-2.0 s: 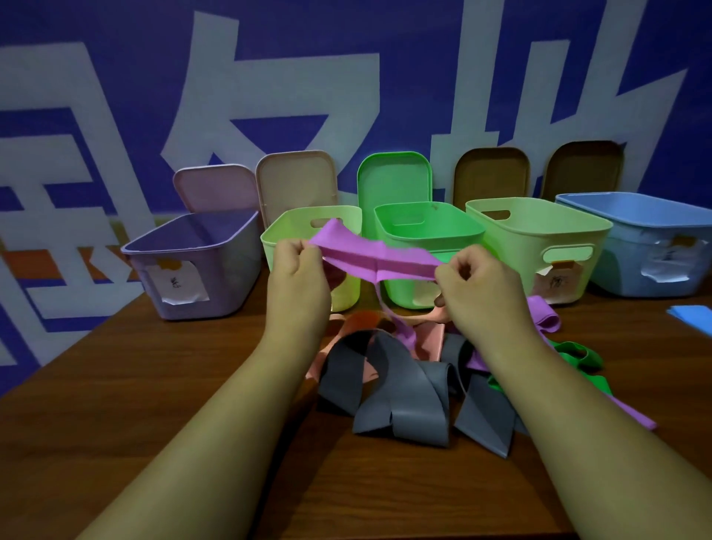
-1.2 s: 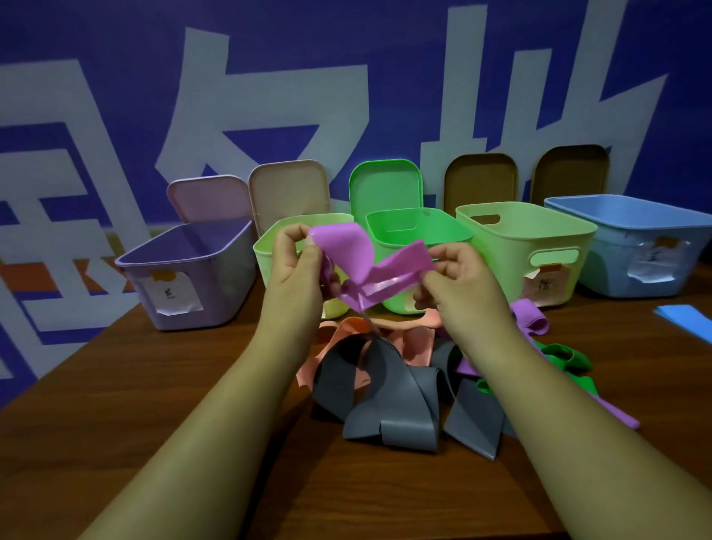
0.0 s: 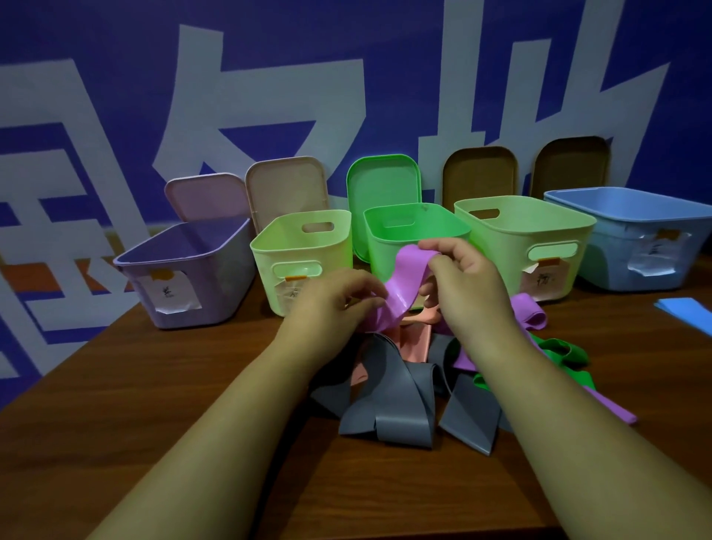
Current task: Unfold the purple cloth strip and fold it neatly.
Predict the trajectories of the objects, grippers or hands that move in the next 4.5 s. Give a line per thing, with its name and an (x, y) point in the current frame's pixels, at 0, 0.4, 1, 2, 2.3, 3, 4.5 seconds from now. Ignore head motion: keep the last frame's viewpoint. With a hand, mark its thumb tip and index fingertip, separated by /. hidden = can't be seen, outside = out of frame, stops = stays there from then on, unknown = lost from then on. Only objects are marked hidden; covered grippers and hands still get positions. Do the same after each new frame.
purple cloth strip: (403, 286) (356, 317) (330, 201) (176, 187) (88, 257) (77, 419) (116, 394)
left hand: (378, 301)/(384, 291) (344, 246)/(349, 242) (324, 104)/(328, 104) (199, 251)/(230, 267) (123, 320)/(148, 320) (40, 489)/(24, 464) (473, 304)/(472, 302)
right hand: (440, 263)/(419, 248) (408, 284)/(393, 262) (350, 159)/(345, 161) (212, 82)/(200, 94) (163, 137)/(155, 129) (156, 321)/(168, 323) (511, 287)/(516, 300)

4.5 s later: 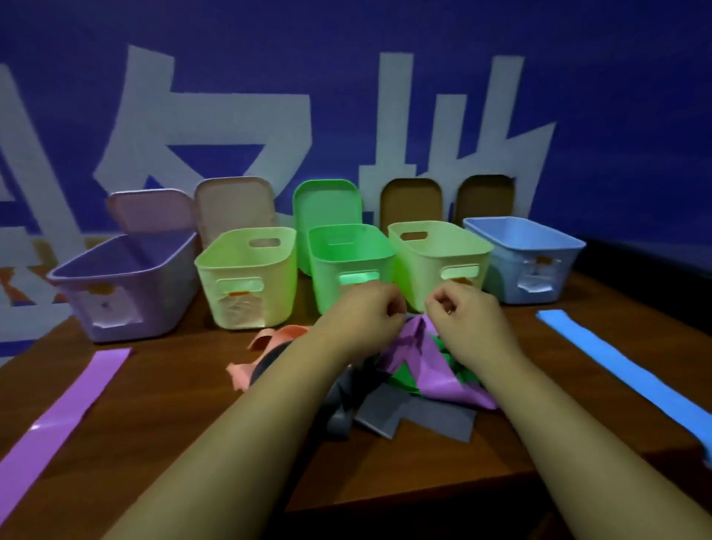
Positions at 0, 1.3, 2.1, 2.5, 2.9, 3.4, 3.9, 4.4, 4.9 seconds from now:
purple cloth strip: (398, 347) (383, 267) (347, 233) (330, 232) (308, 244) (315, 258) (316, 276) (318, 304) (313, 324)
left hand: (399, 317)/(400, 315) (366, 213)/(381, 222) (321, 149)/(331, 151) (312, 164)/(321, 161) (289, 172)/(299, 170) (305, 195)/(312, 192) (308, 242)/(318, 238) (302, 288)/(304, 287) (303, 263)/(304, 276)
right hand: (430, 304)/(433, 314) (425, 319)/(425, 314) (368, 205)/(365, 216) (345, 217)/(344, 223) (337, 234)/(339, 243) (321, 219)/(322, 230) (360, 249)/(361, 256) (355, 283)/(358, 287) (324, 319)/(318, 327)

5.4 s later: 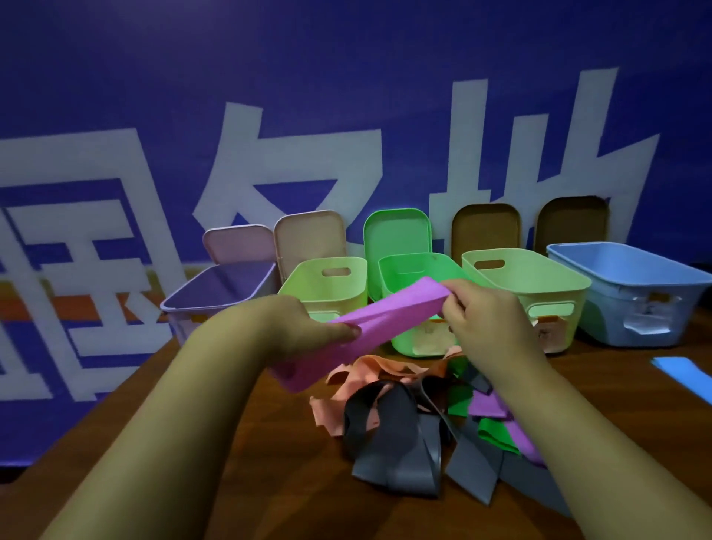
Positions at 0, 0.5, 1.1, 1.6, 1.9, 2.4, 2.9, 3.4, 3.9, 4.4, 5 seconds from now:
purple cloth strip: (365, 332) (364, 390) (356, 373) (338, 354) (340, 315) (304, 300) (291, 323) (309, 305) (281, 334) (194, 412) (176, 451)
left hand: (356, 326)/(302, 352) (379, 352)/(371, 355) (346, 365)/(345, 347) (318, 272)/(316, 272) (316, 212)/(312, 222) (274, 173)/(269, 189) (242, 188)/(244, 204) (289, 318)/(301, 309) (256, 416)/(268, 396) (119, 532)/(99, 500) outside/(73, 524)
right hand: (448, 293)/(438, 284) (418, 297)/(396, 300) (406, 301)/(385, 305) (362, 305)/(336, 290) (344, 235)/(316, 227) (301, 183)/(290, 178) (268, 190)/(262, 190) (279, 192)/(273, 192) (285, 215)/(277, 216) (223, 318)/(222, 324) (202, 362)/(202, 367)

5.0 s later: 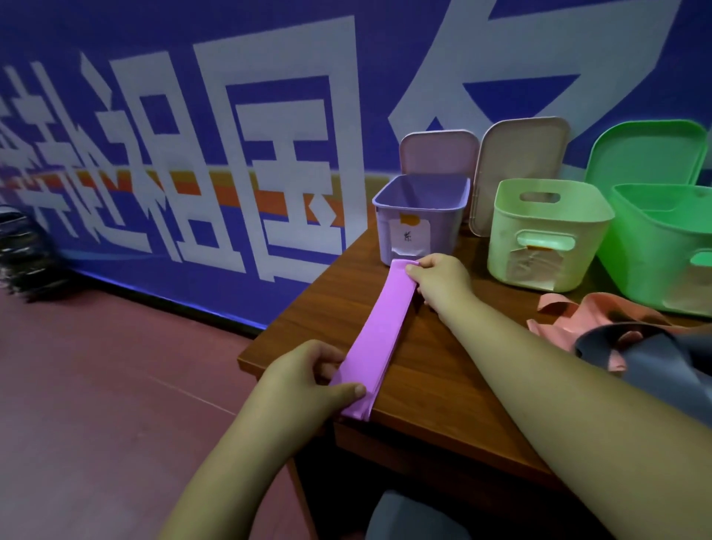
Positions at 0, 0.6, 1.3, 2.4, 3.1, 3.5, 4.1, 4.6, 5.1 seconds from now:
purple cloth strip: (378, 337) (378, 345) (484, 318) stops
left hand: (360, 388)/(344, 364) (361, 386)/(342, 371) (550, 330)/(534, 331) outside (678, 290)/(693, 286) (652, 295)/(657, 282) outside outside outside
right hand: (409, 266)/(412, 271) (409, 274)/(411, 281) (551, 258)/(547, 270) outside outside outside outside outside outside

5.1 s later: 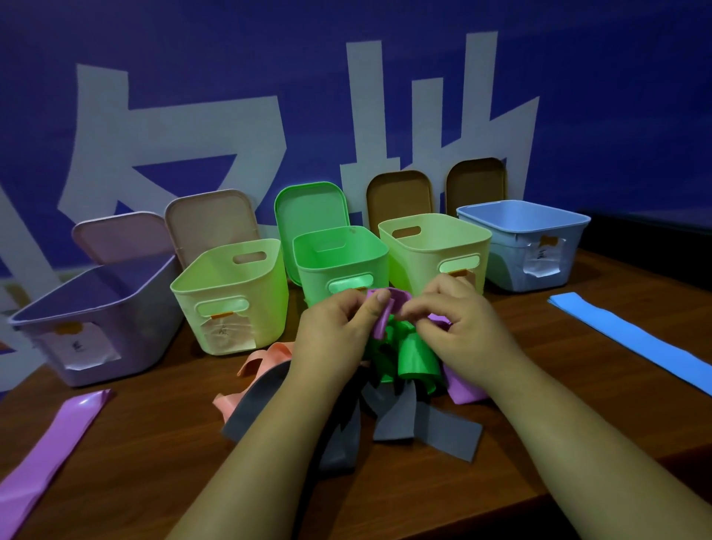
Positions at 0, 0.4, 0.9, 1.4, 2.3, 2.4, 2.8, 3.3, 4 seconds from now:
purple cloth strip: (439, 323) (422, 322) (422, 323) (416, 325) (413, 326) (414, 326) (403, 334) (394, 325) (399, 321)
green cloth strip: (412, 354) (415, 363) (412, 361) (418, 361) (419, 361) (420, 362) (420, 367) (416, 361) (413, 369)
left hand: (383, 292)/(380, 321) (395, 294)/(394, 328) (390, 294)/(396, 330) (386, 296)/(395, 336) (381, 303)/(399, 329) (380, 309)/(399, 329) (383, 334)/(406, 327) (366, 324)/(385, 299) (374, 306)/(378, 316)
right hand: (415, 318)/(400, 317) (398, 326)/(393, 307) (397, 328)/(392, 308) (403, 325)/(398, 305) (401, 326)/(396, 302) (402, 325)/(396, 301) (403, 329)/(389, 308) (403, 325)/(396, 317) (412, 307)/(414, 304)

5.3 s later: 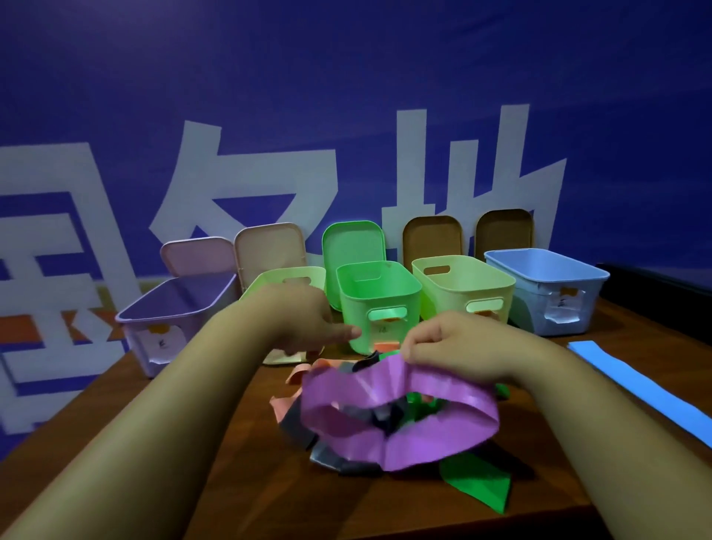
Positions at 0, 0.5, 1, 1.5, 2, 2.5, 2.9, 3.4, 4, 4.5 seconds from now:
purple cloth strip: (400, 418) (361, 389) (282, 387) (282, 362) (217, 335) (130, 419) (77, 471) (80, 488) (80, 496) (36, 514)
left hand: (360, 326)/(307, 347) (305, 297)/(310, 323) (273, 279)/(281, 292) (246, 242)/(259, 253) (240, 363)/(257, 363) (113, 482)/(111, 481) (40, 526)/(11, 532) (47, 536)/(23, 534) (44, 537)/outside (173, 442)/(160, 462)
right hand: (404, 351)/(410, 370) (332, 313)/(316, 312) (294, 300)/(307, 307) (277, 247)/(278, 245) (259, 216)/(260, 216) (209, 294)/(213, 293) (163, 361)/(171, 358) (156, 380)/(166, 374) (162, 390)/(177, 383) (224, 364)/(227, 377)

